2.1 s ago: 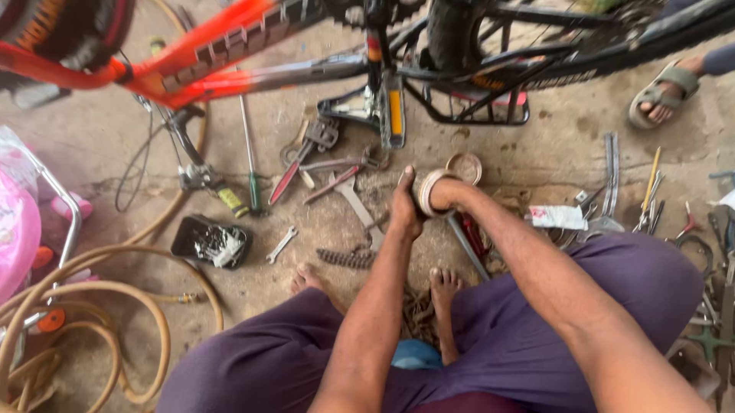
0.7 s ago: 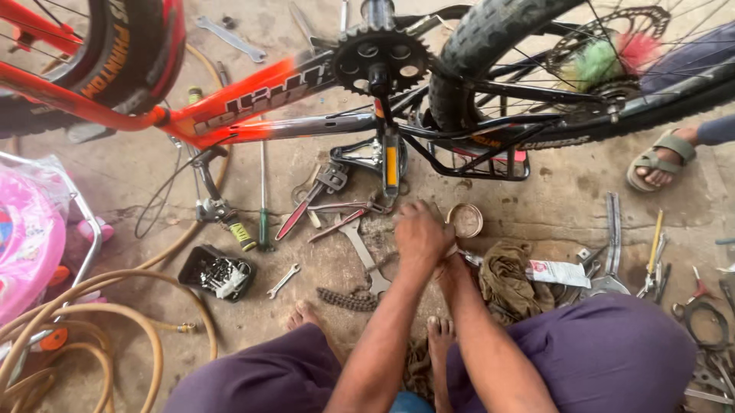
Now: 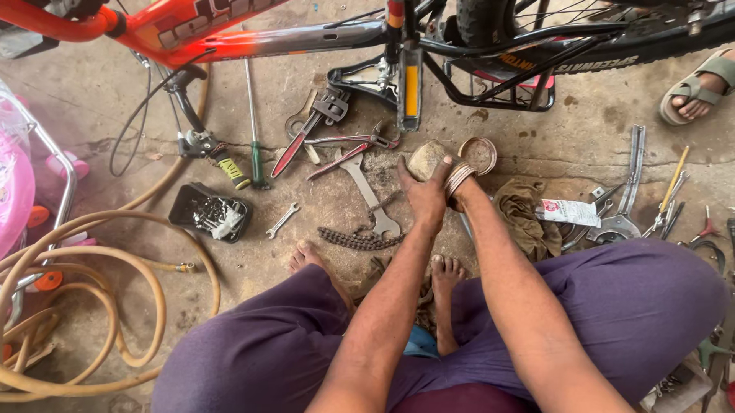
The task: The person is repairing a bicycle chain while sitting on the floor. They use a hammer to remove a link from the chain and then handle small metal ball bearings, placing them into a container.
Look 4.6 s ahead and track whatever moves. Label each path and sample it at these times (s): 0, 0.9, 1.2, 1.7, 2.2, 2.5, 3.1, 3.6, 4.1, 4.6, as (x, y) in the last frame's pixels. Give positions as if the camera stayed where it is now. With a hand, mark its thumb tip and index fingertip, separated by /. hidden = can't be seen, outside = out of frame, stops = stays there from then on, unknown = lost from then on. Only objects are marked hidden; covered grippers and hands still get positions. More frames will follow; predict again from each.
small round container: (439, 168) (384, 164) (376, 163) stops
handful of steel ball bearings: hidden hidden (393, 164) (437, 155) (442, 177) (453, 179) (435, 187) (408, 201) (402, 187) (415, 200)
left hand: (447, 161)/(396, 160) (361, 147)/(386, 152) (341, 160)/(351, 181) (401, 132)/(420, 124) (423, 147)/(454, 130) (433, 145)/(466, 126) (418, 144)/(465, 139) (379, 155)/(437, 145) (372, 141)/(431, 132) (391, 152)/(452, 146)
right hand: (422, 175)/(421, 174) (368, 152)/(364, 146) (401, 120)/(373, 143) (458, 133)/(426, 140) (522, 180)/(467, 174) (524, 204)/(466, 188) (519, 136)/(509, 131) (498, 167)/(502, 160) (472, 168)/(464, 146) (502, 131)/(441, 150)

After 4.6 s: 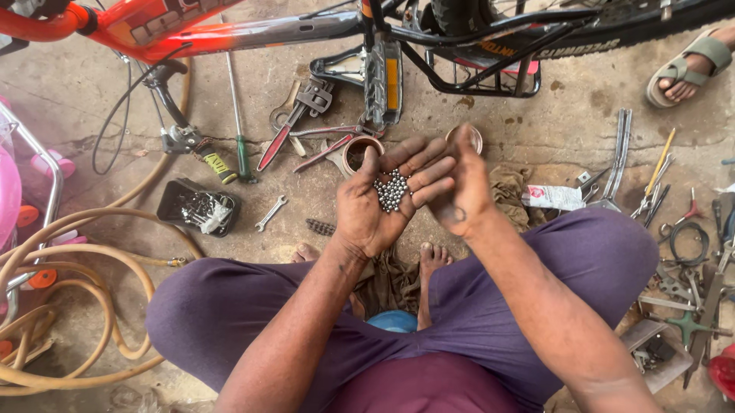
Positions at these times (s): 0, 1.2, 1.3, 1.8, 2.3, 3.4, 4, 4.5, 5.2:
left hand: (365, 144)/(426, 136) (361, 150)/(418, 140) (355, 148)/(412, 136) (359, 146)/(409, 137) (347, 140)/(400, 127) (371, 154)/(434, 152) (372, 149)/(431, 154) (373, 159)/(416, 162) (374, 150)/(430, 155)
right hand: (474, 121)/(417, 141) (459, 132)/(421, 146) (487, 127)/(441, 140) (473, 129)/(465, 130) (422, 199)/(418, 197) (471, 147)/(455, 147) (410, 188)/(402, 172) (398, 193)/(395, 188) (475, 165)/(467, 158)

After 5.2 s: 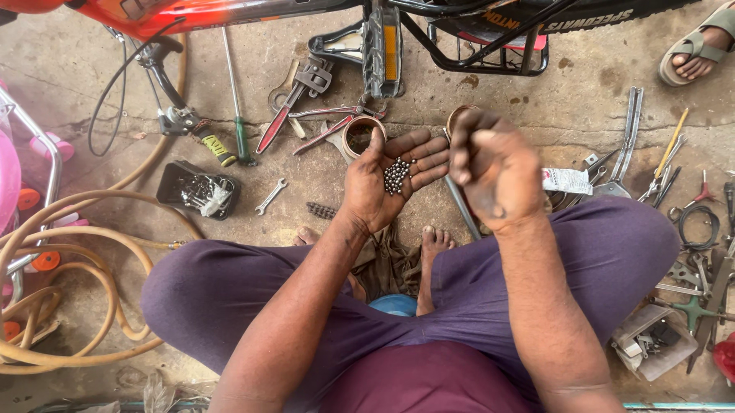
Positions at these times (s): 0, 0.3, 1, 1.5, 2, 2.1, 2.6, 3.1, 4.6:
small round container: (363, 137) (363, 137) (363, 137) (363, 137) (363, 137) (363, 137) (367, 137) hidden (540, 128)
handful of steel ball bearings: (396, 176) (398, 180) (399, 177) (405, 181) (382, 169) (365, 163) hidden hidden hidden
left hand: (371, 126)/(429, 132) (372, 131)/(426, 141) (371, 126)/(430, 133) (378, 128)/(440, 134) (360, 131)/(396, 140) (346, 133)/(369, 139) (337, 111)/(351, 117) (383, 111)/(378, 114) (368, 111)/(385, 128)
right hand: (474, 138)/(466, 131) (405, 174)/(401, 158) (422, 154)/(421, 145) (424, 126)/(402, 141) (449, 113)/(425, 131) (467, 110)/(448, 128) (465, 122)/(455, 135) (419, 137)/(421, 137) (416, 145)/(412, 140)

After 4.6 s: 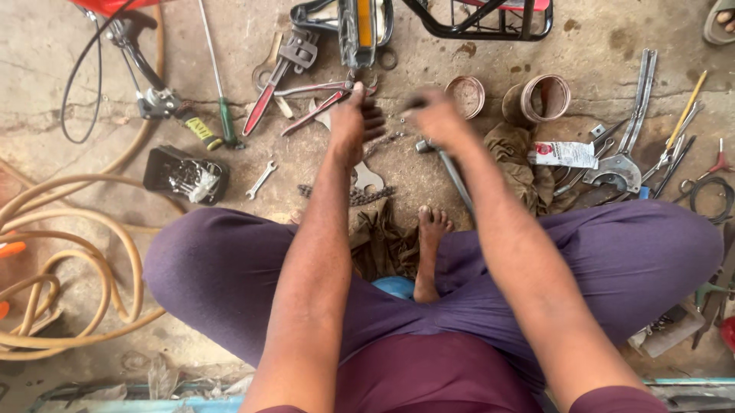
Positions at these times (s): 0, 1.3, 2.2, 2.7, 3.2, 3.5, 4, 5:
left hand: (356, 84)/(375, 102) (396, 74)/(422, 91) (383, 142)/(378, 132) (384, 147)/(380, 139) (384, 146)/(383, 145) stops
right hand: (407, 119)/(403, 114) (410, 120)/(410, 109) (429, 114)/(431, 102) (400, 134)/(399, 128) (401, 139)/(399, 132) stops

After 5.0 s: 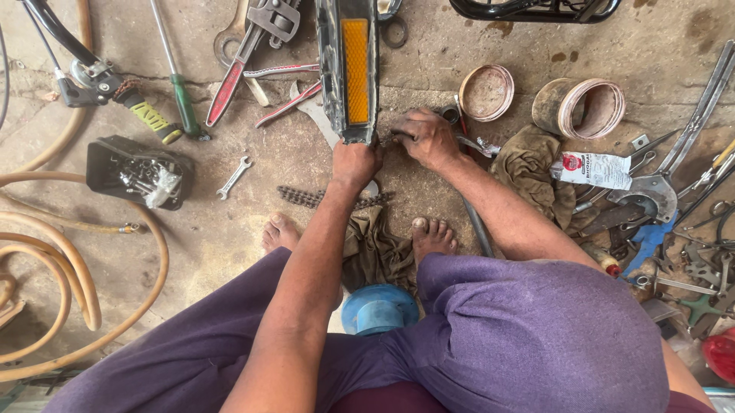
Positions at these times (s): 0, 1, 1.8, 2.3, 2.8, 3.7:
right hand: (397, 139)/(394, 128) (418, 160)/(417, 156) (410, 164)/(414, 156) (399, 138)/(396, 123) (405, 136)/(397, 127) (401, 137)/(394, 128)

